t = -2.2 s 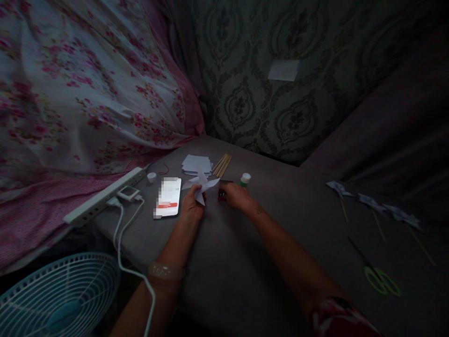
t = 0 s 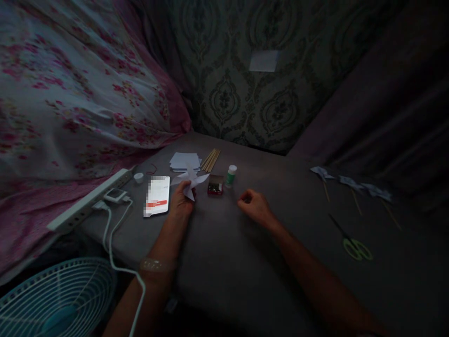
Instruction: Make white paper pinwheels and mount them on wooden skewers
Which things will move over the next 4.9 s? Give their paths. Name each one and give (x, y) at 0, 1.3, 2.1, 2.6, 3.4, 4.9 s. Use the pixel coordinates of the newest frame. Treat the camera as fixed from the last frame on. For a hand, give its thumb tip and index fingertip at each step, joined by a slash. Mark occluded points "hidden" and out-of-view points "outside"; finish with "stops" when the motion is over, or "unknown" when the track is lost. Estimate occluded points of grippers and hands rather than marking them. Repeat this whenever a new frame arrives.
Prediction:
white paper pinwheel: (191, 181) (273, 194) (257, 194) (260, 195) (267, 196) (269, 191)
small metal thumbtack: hidden hidden (282, 223) hidden hidden (270, 195)
left hand: (191, 182)/(187, 181) (275, 196)/(269, 195) (257, 196)/(253, 196) unknown
right hand: (240, 202)/(239, 202) (285, 225)/(277, 219) (285, 228)/(280, 227) (282, 225)/(277, 223) (291, 225)/(287, 225) (273, 195)/(271, 196)

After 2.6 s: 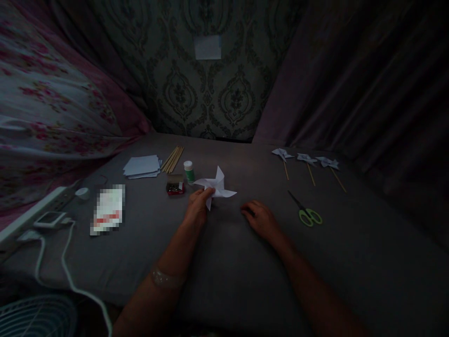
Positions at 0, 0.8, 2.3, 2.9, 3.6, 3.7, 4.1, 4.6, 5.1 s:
right hand: (243, 212)/(240, 211) (251, 211)/(247, 211) (217, 187)/(218, 188) (219, 187)/(219, 189) (219, 188)/(221, 189) (219, 187)/(221, 189) (220, 186)/(221, 188) (220, 186)/(221, 187) (220, 185)/(231, 177)

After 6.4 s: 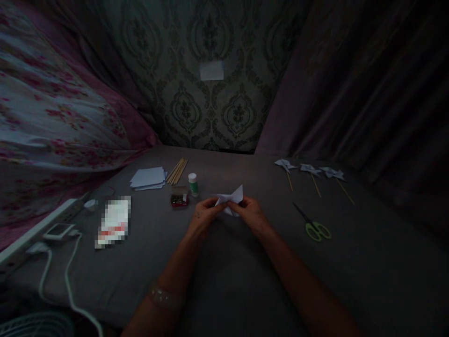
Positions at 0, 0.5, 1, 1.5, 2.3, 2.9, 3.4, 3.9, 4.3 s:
white paper pinwheel: (228, 200) (228, 204) (228, 206) (229, 206) (228, 207) (228, 207) (229, 201) (230, 196) (228, 213)
right hand: (227, 203)/(227, 200) (228, 205)/(229, 204) (228, 206)/(229, 206) (228, 206)/(229, 207) (228, 207)/(229, 207) (228, 208)/(229, 207) (230, 201)/(231, 200) (229, 202)/(231, 197) (233, 210)/(230, 206)

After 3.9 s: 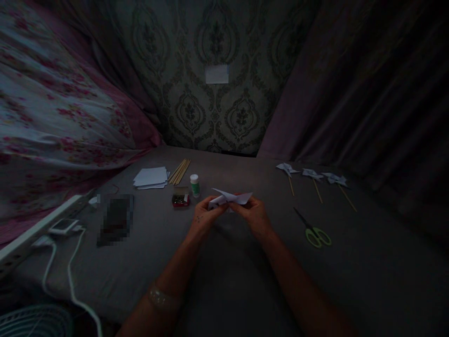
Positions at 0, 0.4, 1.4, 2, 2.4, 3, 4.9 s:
white paper pinwheel: (230, 198) (228, 215) (223, 223) (240, 202) (239, 203) (239, 203) (234, 206)
left hand: (229, 205)/(225, 202) (228, 213)/(226, 207) (224, 217)/(226, 211) (132, 181)/(134, 181) unknown
right hand: (229, 204)/(232, 199) (232, 212)/(230, 209) (233, 220)/(223, 217) (236, 202)/(239, 205) (236, 204)/(241, 207) (236, 204)/(240, 207) (233, 203)/(233, 206)

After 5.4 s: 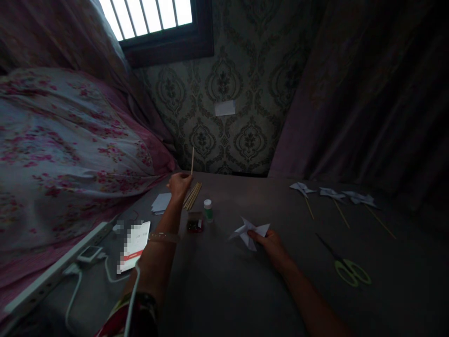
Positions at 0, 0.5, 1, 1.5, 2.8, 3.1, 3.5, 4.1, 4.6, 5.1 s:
white paper pinwheel: (249, 232) (258, 226) (293, 207) (295, 209) (305, 219) (306, 219) (306, 220) (306, 220) (306, 218) (313, 223)
wooden skewer: (192, 163) (224, 197) (253, 225) (263, 233) (277, 241) (277, 241) (278, 244) stops
left hand: (192, 177)/(191, 178) (229, 209)/(228, 206) (255, 239)/(255, 234) (263, 247)/(266, 243) (272, 257)/(279, 261) (272, 257)/(279, 261) (271, 258)/(280, 262) (272, 259)/(280, 266) (271, 258)/(280, 258) (269, 258)/(279, 260)
right hand: (248, 231)/(249, 232) (257, 228)/(256, 227) (291, 210)/(290, 207) (296, 213)/(290, 210) (300, 211)/(299, 216) (301, 210)/(299, 217) (302, 211)/(298, 216) (301, 212)/(298, 215) (304, 213)/(300, 216) (311, 216)/(305, 220)

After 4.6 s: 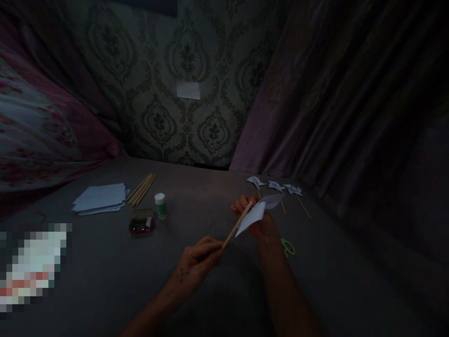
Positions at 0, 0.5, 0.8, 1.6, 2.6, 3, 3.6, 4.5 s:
white paper pinwheel: (257, 211) (262, 215) (260, 214) (230, 196) (225, 208) (225, 206) (216, 192) (217, 190)
wooden skewer: (231, 235) (232, 237) (231, 236) (216, 233) (214, 241) (213, 240) (211, 230) (213, 229)
left hand: (224, 252)/(232, 250) (222, 253)/(232, 252) (220, 251)/(230, 247) (216, 241)/(218, 237) (218, 246)/(217, 244) (217, 244)/(217, 242) (212, 237)/(215, 237) (215, 240)/(217, 239)
right hand: (255, 206)/(252, 209) (261, 209)/(256, 212) (260, 213)/(257, 211) (230, 198)/(230, 197) (223, 208)/(223, 210) (228, 202)/(223, 207) (240, 189)/(223, 196) (224, 201)/(222, 197)

